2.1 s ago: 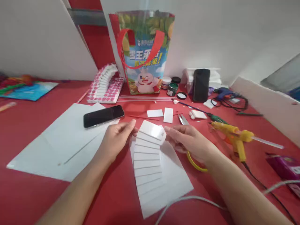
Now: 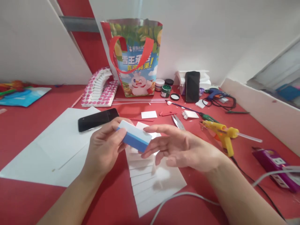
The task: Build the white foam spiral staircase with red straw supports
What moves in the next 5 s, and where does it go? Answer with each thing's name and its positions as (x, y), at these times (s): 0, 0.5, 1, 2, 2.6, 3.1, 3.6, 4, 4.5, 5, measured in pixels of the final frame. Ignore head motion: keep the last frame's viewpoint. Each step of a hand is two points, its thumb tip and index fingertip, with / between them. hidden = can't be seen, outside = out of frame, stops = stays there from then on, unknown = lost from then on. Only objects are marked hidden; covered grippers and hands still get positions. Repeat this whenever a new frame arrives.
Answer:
white foam step with blue-striped back: (135, 136) (113, 131) (112, 121) (128, 128) (130, 132) (130, 132) (131, 132) (130, 131) (126, 127) (122, 124)
yellow hot glue gun: (223, 133) (223, 133) (236, 128) (175, 130) (173, 130) (173, 130) (173, 130) (171, 132) (165, 136) (161, 139)
left hand: (128, 127)/(127, 137) (108, 115)/(114, 123) (105, 116)/(114, 112) (123, 125)/(130, 120) (125, 130)/(135, 123) (127, 131)/(135, 124) (126, 131)/(134, 124) (125, 130)/(134, 125) (122, 127)/(128, 120) (118, 124)/(126, 116)

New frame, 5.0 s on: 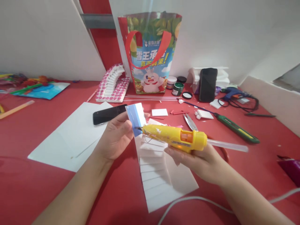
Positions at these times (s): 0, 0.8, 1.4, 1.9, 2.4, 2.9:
white foam step with blue-striped back: (136, 119) (135, 119) (144, 128) (144, 129) (140, 124) (136, 122)
yellow hot glue gun: (176, 137) (191, 132) (192, 129) (193, 129) (186, 132) (182, 134)
left hand: (134, 118)/(140, 111) (131, 117)/(138, 113) (141, 129)/(148, 122) (141, 129)/(148, 122) (138, 125)/(142, 115) (133, 122)/(139, 115)
right hand: (165, 150)/(171, 159) (174, 145)/(176, 151) (177, 141)/(181, 151) (175, 141)/(180, 152) (171, 144)/(178, 155) (169, 146)/(178, 160)

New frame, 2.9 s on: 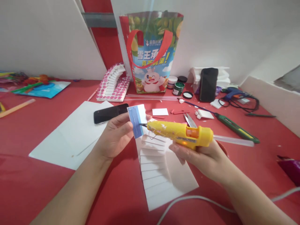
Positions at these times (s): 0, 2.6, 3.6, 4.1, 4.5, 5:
white foam step with blue-striped back: (137, 121) (150, 122) (166, 120) (163, 123) stops
yellow hot glue gun: (182, 134) (244, 134) stops
left hand: (135, 121)/(140, 114) (146, 132)/(152, 117) (142, 115)/(146, 121) (151, 106)/(151, 116) (150, 111)/(151, 124) (153, 115)/(151, 127)
right hand: (170, 145)/(179, 159) (260, 180)/(254, 158) (175, 130)/(179, 122) (173, 131)/(175, 124) stops

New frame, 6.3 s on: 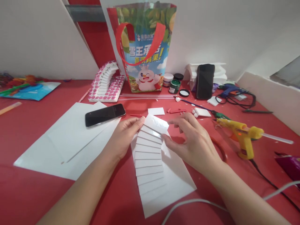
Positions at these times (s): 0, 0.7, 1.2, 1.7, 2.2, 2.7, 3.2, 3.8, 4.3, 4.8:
right hand: (167, 133)/(169, 125) (168, 123)/(175, 134) (163, 129)/(170, 135) (163, 128)/(170, 135) (163, 127)/(172, 136) (162, 128)/(170, 136) stops

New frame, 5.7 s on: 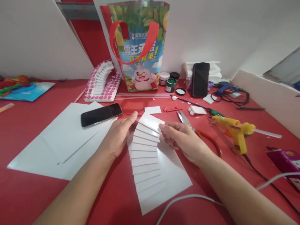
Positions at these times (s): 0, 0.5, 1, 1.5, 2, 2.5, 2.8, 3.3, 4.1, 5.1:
left hand: (140, 113)/(143, 125) (144, 118)/(142, 127) (145, 118)/(144, 124) (147, 120)/(145, 127) (145, 126)/(143, 127) (143, 124)/(139, 118) (144, 123)/(139, 116) (138, 115)/(136, 112) stops
right hand: (157, 125)/(166, 137) (157, 127)/(165, 136) (157, 127)/(166, 136) (156, 128)/(165, 137) (173, 112)/(171, 124) (174, 113)/(174, 123) (176, 114)/(176, 124) (153, 205)/(154, 198) (154, 185)/(152, 180) (155, 168)/(151, 159)

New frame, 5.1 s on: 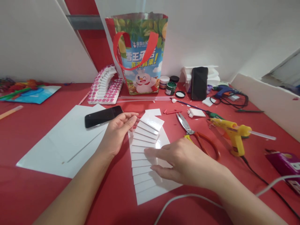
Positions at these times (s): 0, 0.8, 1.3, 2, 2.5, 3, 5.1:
left hand: (138, 116)/(138, 115) (138, 116)/(139, 116) (139, 116)/(139, 116) (139, 117)/(139, 117) (141, 118)/(141, 119) (95, 100)/(100, 95) (96, 94)/(102, 87)
right hand: (154, 167)/(150, 159) (157, 155)/(152, 143) (159, 151)/(154, 136) (170, 134)/(165, 128) (173, 128)/(165, 125) (178, 122)/(170, 120) unknown

